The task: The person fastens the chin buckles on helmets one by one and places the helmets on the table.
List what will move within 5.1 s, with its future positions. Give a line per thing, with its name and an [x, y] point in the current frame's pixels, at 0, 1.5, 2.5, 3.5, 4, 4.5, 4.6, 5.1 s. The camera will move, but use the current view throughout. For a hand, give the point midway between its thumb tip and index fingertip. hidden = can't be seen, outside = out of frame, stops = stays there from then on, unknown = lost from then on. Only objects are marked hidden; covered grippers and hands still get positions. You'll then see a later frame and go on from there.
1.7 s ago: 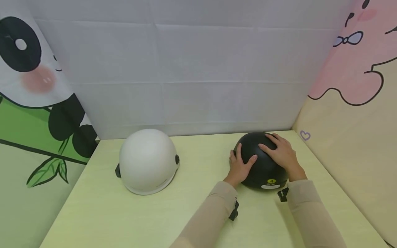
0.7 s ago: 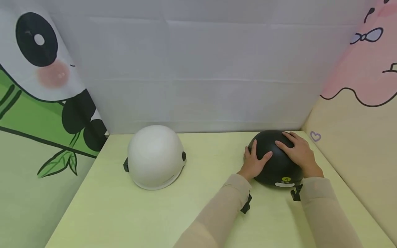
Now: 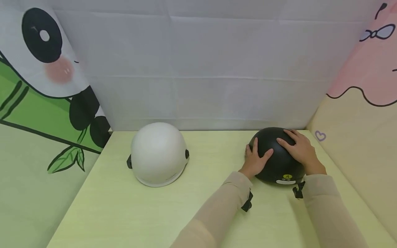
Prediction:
black helmet: [278, 156] [283, 147] stops
left hand: [257, 143] [225, 142] [206, 138] [175, 143] [167, 141] [162, 139] [161, 139] [156, 139]
right hand: [276, 134] [249, 132] [232, 130] [213, 142] [201, 143] [189, 143] [186, 144] [179, 143]

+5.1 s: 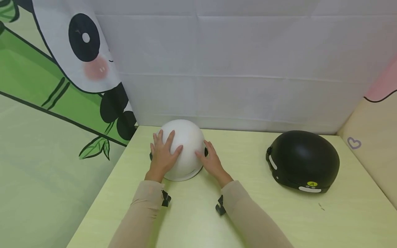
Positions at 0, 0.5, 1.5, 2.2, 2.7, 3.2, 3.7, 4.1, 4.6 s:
white helmet: [179, 150] [178, 152] [182, 148] [191, 146] [195, 144] [203, 144] [207, 145] [206, 145] [203, 145]
left hand: [173, 138] [169, 139] [171, 136] [173, 133] [175, 132] [178, 132] [179, 134] [177, 135] [175, 135]
right hand: [195, 145] [191, 144] [192, 137] [193, 130] [194, 127] [196, 125] [195, 125] [193, 126] [191, 125]

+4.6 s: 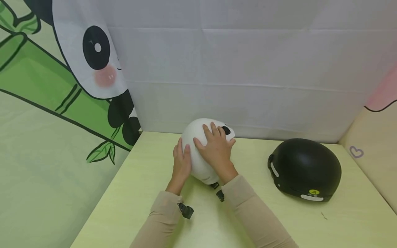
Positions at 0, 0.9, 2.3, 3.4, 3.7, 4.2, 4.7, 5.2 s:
left hand: [179, 140] [191, 133] [190, 132] [191, 137] [190, 139] [184, 141] [180, 142] [181, 143]
right hand: [195, 131] [203, 126] [210, 129] [210, 130] [209, 131] [202, 133] stops

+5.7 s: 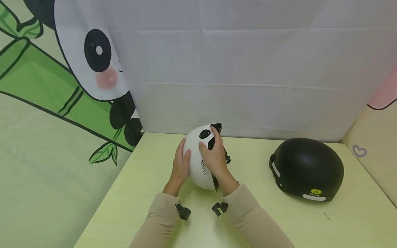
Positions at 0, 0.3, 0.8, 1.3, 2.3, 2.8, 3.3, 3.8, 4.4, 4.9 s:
left hand: [182, 143] [183, 142] [186, 141] [189, 141] [184, 142] [183, 142] [182, 142] [182, 141] [181, 142] [186, 135]
right hand: [201, 133] [205, 132] [223, 137] [227, 152] [223, 171] [218, 176] [218, 175] stops

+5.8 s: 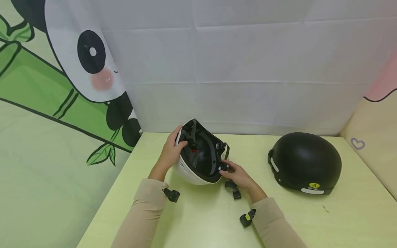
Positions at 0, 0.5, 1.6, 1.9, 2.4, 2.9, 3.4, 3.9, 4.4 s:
white helmet: [200, 154] [197, 154] [213, 162] [216, 164] [218, 165] stops
left hand: [179, 133] [172, 136] [181, 152] [183, 156] [183, 160] [183, 159] [184, 153] [185, 151] [187, 150]
right hand: [215, 166] [213, 163] [231, 162] [234, 163] [235, 164] [235, 163] [239, 163] [242, 165] [253, 169]

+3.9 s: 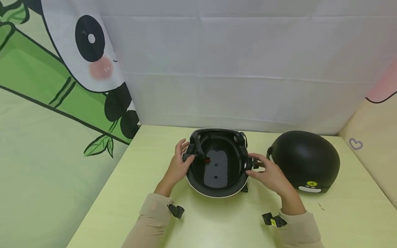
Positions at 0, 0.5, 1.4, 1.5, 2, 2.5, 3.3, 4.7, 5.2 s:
left hand: [185, 147] [187, 145] [197, 149] [197, 149] [196, 149] stops
right hand: [242, 162] [253, 167] [249, 178] [248, 179] [249, 182] [248, 182] [243, 182] [251, 184] [249, 185]

